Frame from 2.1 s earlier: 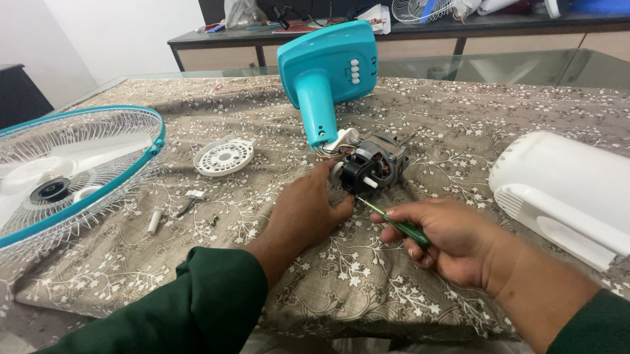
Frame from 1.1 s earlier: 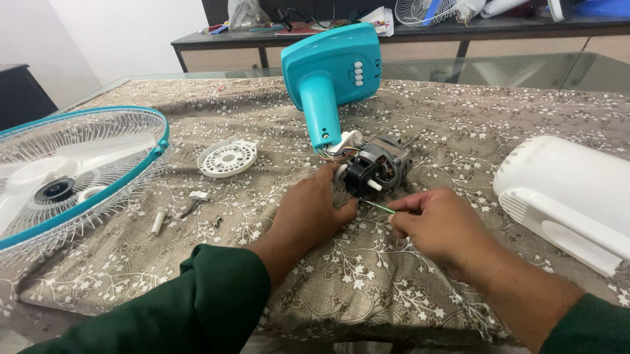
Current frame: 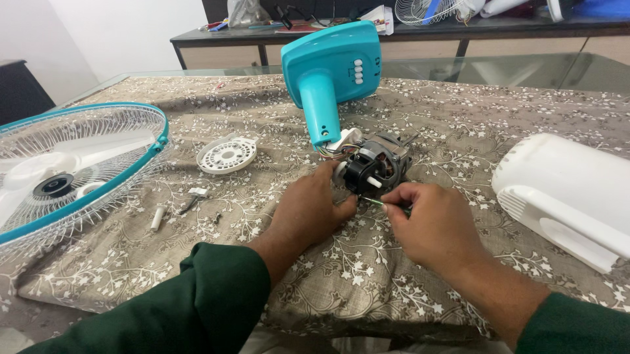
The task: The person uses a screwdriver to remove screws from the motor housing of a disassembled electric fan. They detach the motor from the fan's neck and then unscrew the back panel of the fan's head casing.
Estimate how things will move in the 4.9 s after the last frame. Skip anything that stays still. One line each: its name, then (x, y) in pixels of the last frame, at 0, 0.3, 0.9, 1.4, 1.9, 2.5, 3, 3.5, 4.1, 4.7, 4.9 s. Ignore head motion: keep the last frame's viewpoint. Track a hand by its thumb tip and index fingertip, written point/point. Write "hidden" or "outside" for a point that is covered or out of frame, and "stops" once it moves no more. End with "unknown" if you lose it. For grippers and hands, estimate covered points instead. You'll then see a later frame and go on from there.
green-handled screwdriver: (397, 207) (382, 203) (401, 210) (386, 207) (386, 205) (384, 203) (399, 206) (398, 207) (403, 222) (396, 215) (398, 212)
right hand: (387, 209)/(388, 205) (399, 205)/(391, 215) (392, 219)/(385, 201) (391, 212)/(397, 219) (391, 203)/(397, 213) (387, 201)/(391, 204) (386, 209)/(393, 201) (389, 213)/(390, 203) (403, 209)/(390, 219) (395, 214)/(388, 216) (388, 219)/(382, 209)

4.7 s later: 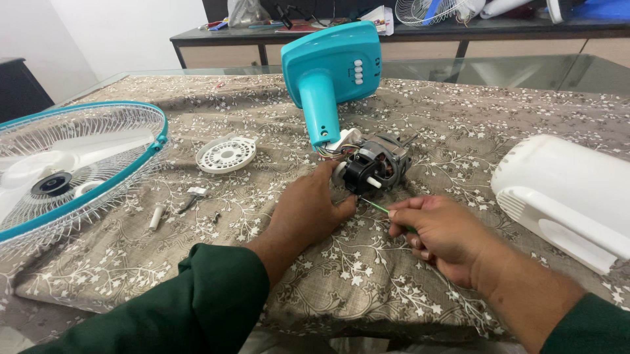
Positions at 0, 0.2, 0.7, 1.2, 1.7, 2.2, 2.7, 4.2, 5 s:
right hand: (395, 214)/(388, 217) (387, 220)/(381, 210) (387, 211)/(389, 205) (386, 215)/(384, 216) (392, 212)/(387, 219) (392, 214)/(388, 221) (386, 218)/(384, 207) (383, 220)/(382, 212) (382, 214)/(389, 223)

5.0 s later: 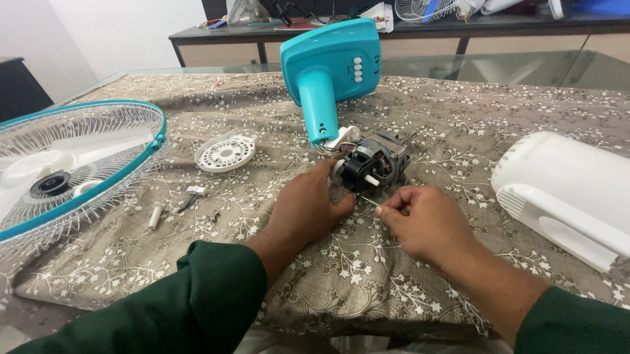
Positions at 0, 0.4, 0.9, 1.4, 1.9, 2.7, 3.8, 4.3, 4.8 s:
green-handled screwdriver: (392, 209) (392, 211) (392, 204) (394, 217) hidden hidden (404, 230) (390, 209) (390, 215)
right hand: (381, 211)/(388, 220) (378, 217)/(393, 221) (385, 209)/(388, 209) (391, 224)/(395, 215) (361, 201)/(375, 206) (365, 203)/(374, 201) (404, 243)/(414, 232) (388, 206)/(384, 219) (384, 210)/(382, 224)

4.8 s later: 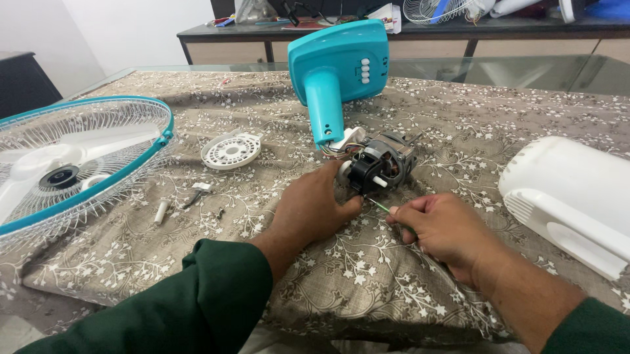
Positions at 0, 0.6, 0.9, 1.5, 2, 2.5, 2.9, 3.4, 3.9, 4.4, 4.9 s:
green-handled screwdriver: (397, 215) (395, 207) (394, 207) (401, 207) (388, 206) (394, 207) (393, 208) (399, 204) (387, 200) (394, 203) (394, 202)
right hand: (391, 210)/(388, 225) (393, 208)/(394, 219) (394, 209)/(395, 220) (392, 211)/(400, 215) (388, 204)/(394, 228) (389, 211)/(402, 215) (393, 204)/(386, 220) (393, 209)/(397, 207) stops

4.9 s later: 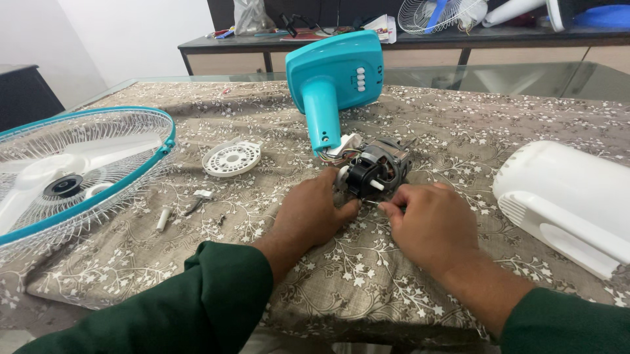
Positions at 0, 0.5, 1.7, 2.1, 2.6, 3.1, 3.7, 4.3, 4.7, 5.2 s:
green-handled screwdriver: (391, 206) hidden hidden (396, 224) (401, 215) (407, 228) (409, 229) (411, 228) (403, 214) (394, 211)
right hand: (383, 207)/(399, 213) (373, 220)/(388, 217) (369, 209)/(379, 209) (395, 223)/(404, 215) (406, 217)/(407, 228) (404, 216)/(402, 232) (407, 212)/(394, 232) (408, 211)/(398, 231) (391, 215)/(396, 218) (389, 206)/(404, 225)

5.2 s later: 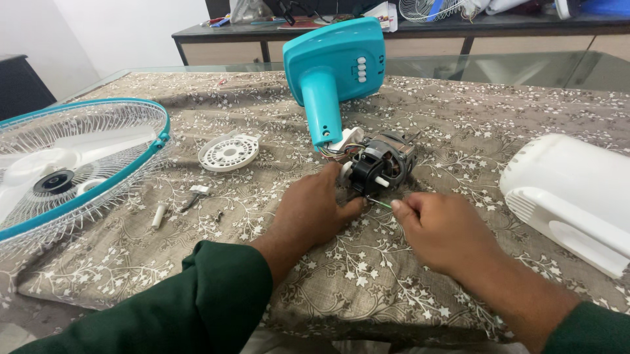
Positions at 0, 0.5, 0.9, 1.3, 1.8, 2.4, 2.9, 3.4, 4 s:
green-handled screwdriver: (396, 207) (411, 206) (424, 216) (440, 227) (460, 241) (460, 241) (460, 241) (460, 241) hidden
left hand: (360, 205)/(336, 178) (360, 206)/(336, 178) (360, 206)/(339, 174) (362, 205)/(340, 176) (360, 208)/(341, 176) (357, 210)/(339, 174) (358, 208)/(340, 172) (356, 209)/(339, 172) (343, 211)/(330, 156)
right hand: (391, 202)/(406, 222) (401, 217)/(408, 206) (382, 216)/(394, 209) (372, 200)/(375, 206) (371, 205)/(378, 202) (368, 209)/(372, 203) (371, 206)/(380, 211) (374, 209)/(379, 212) (387, 232)/(398, 234)

